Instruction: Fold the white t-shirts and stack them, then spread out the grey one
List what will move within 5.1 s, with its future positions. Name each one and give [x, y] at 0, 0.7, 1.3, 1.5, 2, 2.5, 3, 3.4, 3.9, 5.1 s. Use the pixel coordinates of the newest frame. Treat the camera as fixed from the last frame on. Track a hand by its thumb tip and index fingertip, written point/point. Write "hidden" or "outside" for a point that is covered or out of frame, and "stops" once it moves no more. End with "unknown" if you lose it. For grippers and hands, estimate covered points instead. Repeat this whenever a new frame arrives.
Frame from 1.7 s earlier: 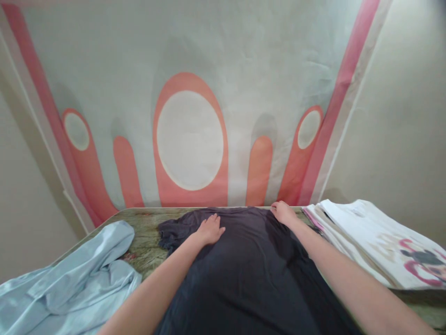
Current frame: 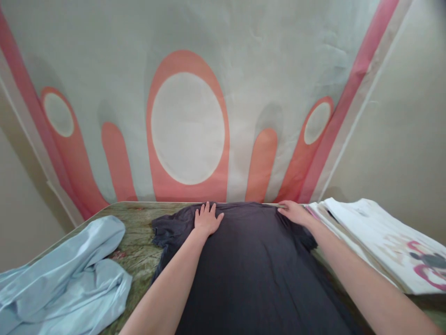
dark grey t-shirt: [249, 272] [241, 274] [238, 274] [235, 272] [236, 274] [235, 273] [236, 273] [236, 270] stops
right hand: [278, 209]/[277, 205] [297, 211]/[301, 214] [314, 232]/[325, 243] [310, 227]/[315, 233] [317, 237]/[300, 222] [313, 240]/[303, 223] [324, 247]/[313, 230] [318, 250]/[305, 228] [331, 243]/[323, 237] [320, 230]/[326, 240]

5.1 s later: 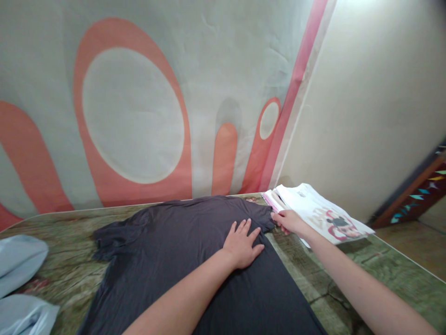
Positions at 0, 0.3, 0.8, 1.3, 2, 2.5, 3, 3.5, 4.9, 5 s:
dark grey t-shirt: [198, 267] [198, 265] [198, 266] [198, 267] [198, 270] [201, 272] [204, 280] [209, 298] [203, 293] [202, 292]
right hand: [272, 215]/[277, 223] [267, 218]/[273, 223] [269, 225]/[267, 215] [276, 226]/[272, 215] [276, 217]/[274, 209] [262, 225]/[257, 214] [273, 226]/[265, 222] [282, 234]/[266, 229] [264, 220]/[269, 227] [263, 221]/[267, 226]

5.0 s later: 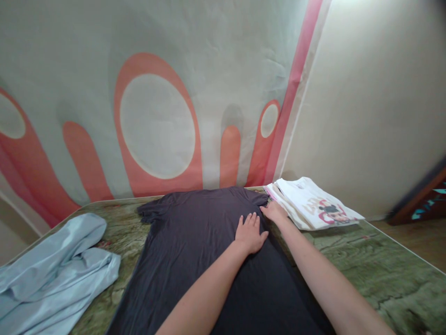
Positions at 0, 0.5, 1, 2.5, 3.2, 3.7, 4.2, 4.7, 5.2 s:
left hand: [268, 231]/[260, 218] [269, 233]/[263, 219] [263, 231]/[261, 231] [263, 233]/[262, 232] [267, 203]/[265, 201] [263, 198]/[264, 200] [262, 250]/[264, 245] [260, 243]/[258, 243] [252, 240]/[251, 241]
right hand: [261, 207]/[265, 212] [265, 204]/[264, 207] [260, 207]/[262, 203] [270, 237]/[273, 241] [270, 240]/[271, 234] [273, 241]/[275, 231] [275, 244]/[282, 243] [276, 240]/[282, 237] [277, 242]/[284, 241]

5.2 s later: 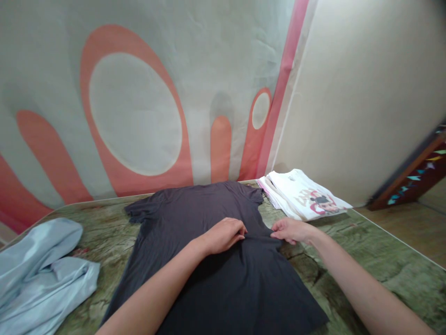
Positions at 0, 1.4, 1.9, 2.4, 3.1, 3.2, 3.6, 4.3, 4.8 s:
dark grey t-shirt: [210, 252] [208, 251] [208, 251] [207, 252] [206, 253] [206, 253] [206, 254] [209, 253] [206, 243]
left hand: [245, 237]/[244, 238] [250, 247]/[256, 243] [252, 247]/[255, 232] [251, 247]/[254, 233] [251, 246]/[252, 238] [251, 246]/[254, 238] [251, 247]/[253, 242] [245, 235]/[243, 235] [265, 199]/[264, 195]
right hand: [270, 237]/[277, 235] [256, 201]/[262, 206] [257, 204]/[260, 206] [262, 207]/[263, 212] [264, 216]/[267, 221] [266, 218]/[268, 222] [266, 232]/[270, 235] [272, 236]/[276, 238] [269, 240]/[270, 233]

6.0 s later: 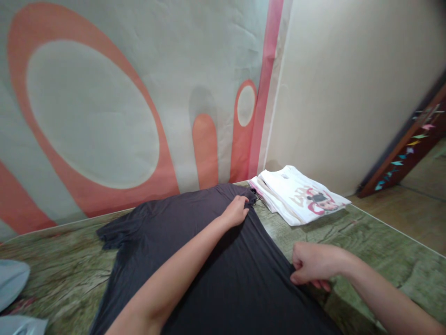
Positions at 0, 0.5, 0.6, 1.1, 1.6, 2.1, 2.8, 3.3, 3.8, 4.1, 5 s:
dark grey t-shirt: [198, 260] [196, 256] [197, 256] [198, 260] [198, 261] [201, 268] [200, 278] [197, 291] [199, 291] [195, 297] [195, 296]
left hand: [248, 210]/[249, 203] [245, 218]/[245, 219] [244, 217]/[244, 219] [242, 218]/[241, 219] [252, 252]/[255, 236] [234, 293]/[235, 256] [176, 292]/[180, 260] [147, 287]/[149, 261] [147, 287]/[146, 260] [121, 327]/[124, 290] outside/[175, 296]
right hand: [299, 282]/[314, 286] [253, 199]/[255, 198] [249, 197]/[252, 193] [251, 197]/[251, 191] [252, 197]/[251, 192] [252, 198]/[251, 193] [251, 240]/[248, 221] [238, 260]/[233, 238] [244, 276]/[235, 250] [262, 274]/[254, 246] [216, 321]/[211, 277]

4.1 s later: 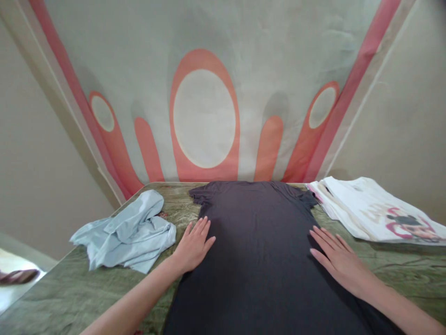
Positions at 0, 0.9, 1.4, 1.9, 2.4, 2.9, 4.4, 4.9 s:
dark grey t-shirt: [254, 245] [259, 241] [259, 241] [260, 244] [262, 241] [261, 242] [257, 238] [256, 233]
left hand: [214, 238]/[212, 222] [242, 259]/[245, 236] [211, 275]/[218, 247] [198, 299]/[209, 266] [226, 279]/[235, 252] [240, 255]/[243, 233] [252, 222]/[252, 209] [252, 221]/[251, 211]
right hand: [312, 255]/[307, 233] [275, 259]/[270, 236] [357, 304]/[354, 269] [348, 314]/[347, 280] [311, 267]/[305, 242] [299, 251]/[297, 228] [272, 199]/[275, 193] [235, 198]/[231, 195]

